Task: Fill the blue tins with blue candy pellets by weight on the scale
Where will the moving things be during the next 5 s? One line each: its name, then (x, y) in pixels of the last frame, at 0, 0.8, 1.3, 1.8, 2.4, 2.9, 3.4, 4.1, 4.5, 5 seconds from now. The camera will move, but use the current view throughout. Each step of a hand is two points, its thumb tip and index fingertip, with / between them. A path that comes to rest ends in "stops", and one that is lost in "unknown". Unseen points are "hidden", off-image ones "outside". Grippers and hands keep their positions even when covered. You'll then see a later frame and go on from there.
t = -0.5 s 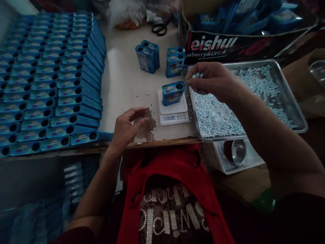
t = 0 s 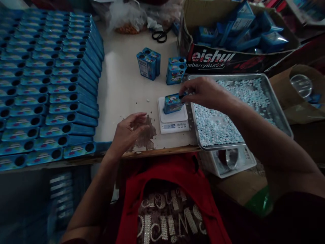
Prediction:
blue candy tin: (174, 104) (174, 104) (174, 104) (174, 104) (172, 103) (181, 99) (187, 102) (111, 118) (100, 133) (101, 137)
blue candy tin: (176, 74) (176, 74) (176, 74) (176, 74) (176, 74) (176, 74) (176, 74) (175, 74) (178, 82) (176, 103)
single candy pellet: (148, 100) (148, 100) (157, 93) (172, 83) hidden hidden hidden hidden hidden hidden
left hand: (150, 126)/(147, 115) (143, 116)/(142, 108) (145, 102)/(147, 101) (167, 85)/(175, 80) (172, 107)/(162, 97) (177, 105)/(189, 99) (180, 104)/(189, 97) (114, 118)/(110, 111) (98, 134)/(104, 124) (111, 145)/(110, 125)
right hand: (180, 100)/(180, 97) (193, 94)/(198, 94) (202, 123)/(199, 118) (215, 113)/(216, 112) (208, 98)/(207, 103) (194, 97)/(193, 97) (194, 100)/(196, 97) (183, 73)/(180, 68) (184, 85)/(186, 85) (198, 109)/(198, 95)

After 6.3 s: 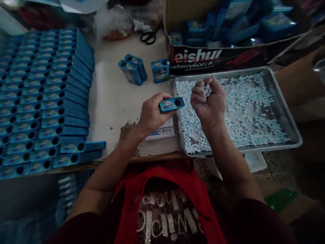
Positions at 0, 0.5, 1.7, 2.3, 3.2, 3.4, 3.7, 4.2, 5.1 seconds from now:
blue candy tin: (171, 105) (197, 107) (153, 110) stops
handful of blue candy pellets: (207, 90) (220, 97) hidden (163, 95) hidden hidden hidden hidden hidden
left hand: (172, 112)/(171, 101) (194, 114)/(199, 103) (128, 124)/(111, 108) (131, 126)/(126, 117) (128, 125)/(124, 117) (131, 123)/(127, 116) (132, 123)/(128, 116) (135, 125)/(132, 115) (133, 126)/(130, 117)
right hand: (210, 70)/(202, 84) (241, 67)/(219, 85) (159, 101)/(167, 100) (157, 105)/(154, 103) (176, 87)/(169, 78) (161, 91)/(157, 89) (159, 96)/(158, 95) (163, 104)/(159, 110) (182, 108)/(180, 103)

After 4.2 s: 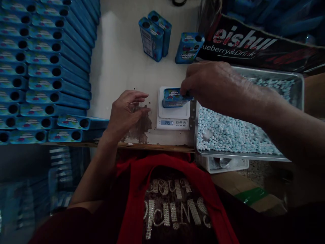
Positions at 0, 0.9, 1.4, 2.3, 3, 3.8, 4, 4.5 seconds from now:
left hand: (150, 110)/(147, 98) (146, 110)/(144, 99) (147, 112)/(145, 102) (145, 116)/(145, 106) (145, 115)/(145, 106) (144, 113)/(145, 102) (144, 114)/(147, 102) (175, 106)/(167, 76)
right hand: (188, 93)/(183, 99) (206, 102)/(204, 95) (209, 116)/(209, 115) (192, 94)/(184, 95) (194, 85)/(189, 85) (184, 88)/(181, 90) (183, 90)/(177, 94) (187, 77)/(188, 78)

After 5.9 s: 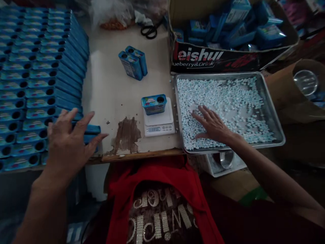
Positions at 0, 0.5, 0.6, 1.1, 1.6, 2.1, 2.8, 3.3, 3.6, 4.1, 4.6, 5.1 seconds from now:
handful of blue candy pellets: hidden hidden hidden hidden hidden hidden (211, 108) (175, 84) (159, 91) (180, 98) (194, 102) hidden
left hand: (106, 131)/(98, 108) (136, 121)/(135, 107) (136, 119)/(135, 104) (146, 120)/(141, 103) (137, 123)/(137, 111) (133, 122)/(133, 112) (129, 121)/(125, 113) (128, 121)/(126, 112) (125, 123)/(123, 113) (125, 121)/(121, 113) (132, 101)/(128, 97) (159, 98)/(157, 97)
right hand: (192, 131)/(191, 114) (210, 111)/(203, 115) (211, 108)/(203, 113) (183, 74)/(170, 76) (143, 96)/(142, 82) (169, 85)/(163, 80) (206, 105)/(202, 112) (176, 59)/(171, 78) (148, 65)/(153, 77) (193, 62)/(197, 68) (190, 96)/(192, 95) (165, 99)/(167, 96)

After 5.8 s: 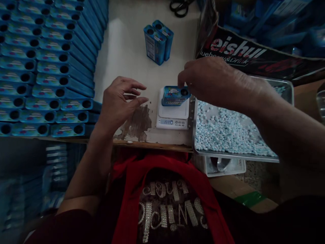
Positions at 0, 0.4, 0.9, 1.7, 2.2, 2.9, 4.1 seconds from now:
left hand: (148, 97)/(144, 89) (150, 101)/(147, 96) (146, 107)/(147, 99) (152, 109)/(150, 102) (149, 110)/(145, 103) (143, 110)/(138, 103) (145, 108)/(142, 98)
right hand: (185, 86)/(182, 89) (203, 94)/(205, 83) (228, 91)/(229, 100) (211, 104)/(215, 100) (191, 85)/(199, 82) unknown

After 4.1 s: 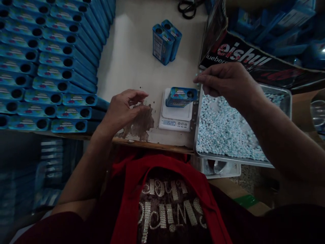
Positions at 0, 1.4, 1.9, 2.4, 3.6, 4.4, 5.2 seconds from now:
blue candy tin: (181, 97) (95, 92) stops
blue candy tin: (173, 39) (167, 37) (176, 98) (184, 99) (183, 98) (210, 97) (180, 99)
left hand: (151, 108)/(148, 98) (104, 91)/(104, 83) (175, 110)/(183, 70) (185, 109)/(181, 89) (187, 105)/(175, 93) (207, 99)/(204, 87) (161, 97)/(148, 75)
right hand: (192, 79)/(197, 83) (152, 39)/(154, 35) (181, 95)/(187, 104) (208, 122)/(210, 111) (211, 119)/(215, 117) (221, 106)/(216, 104) (215, 112)/(219, 109)

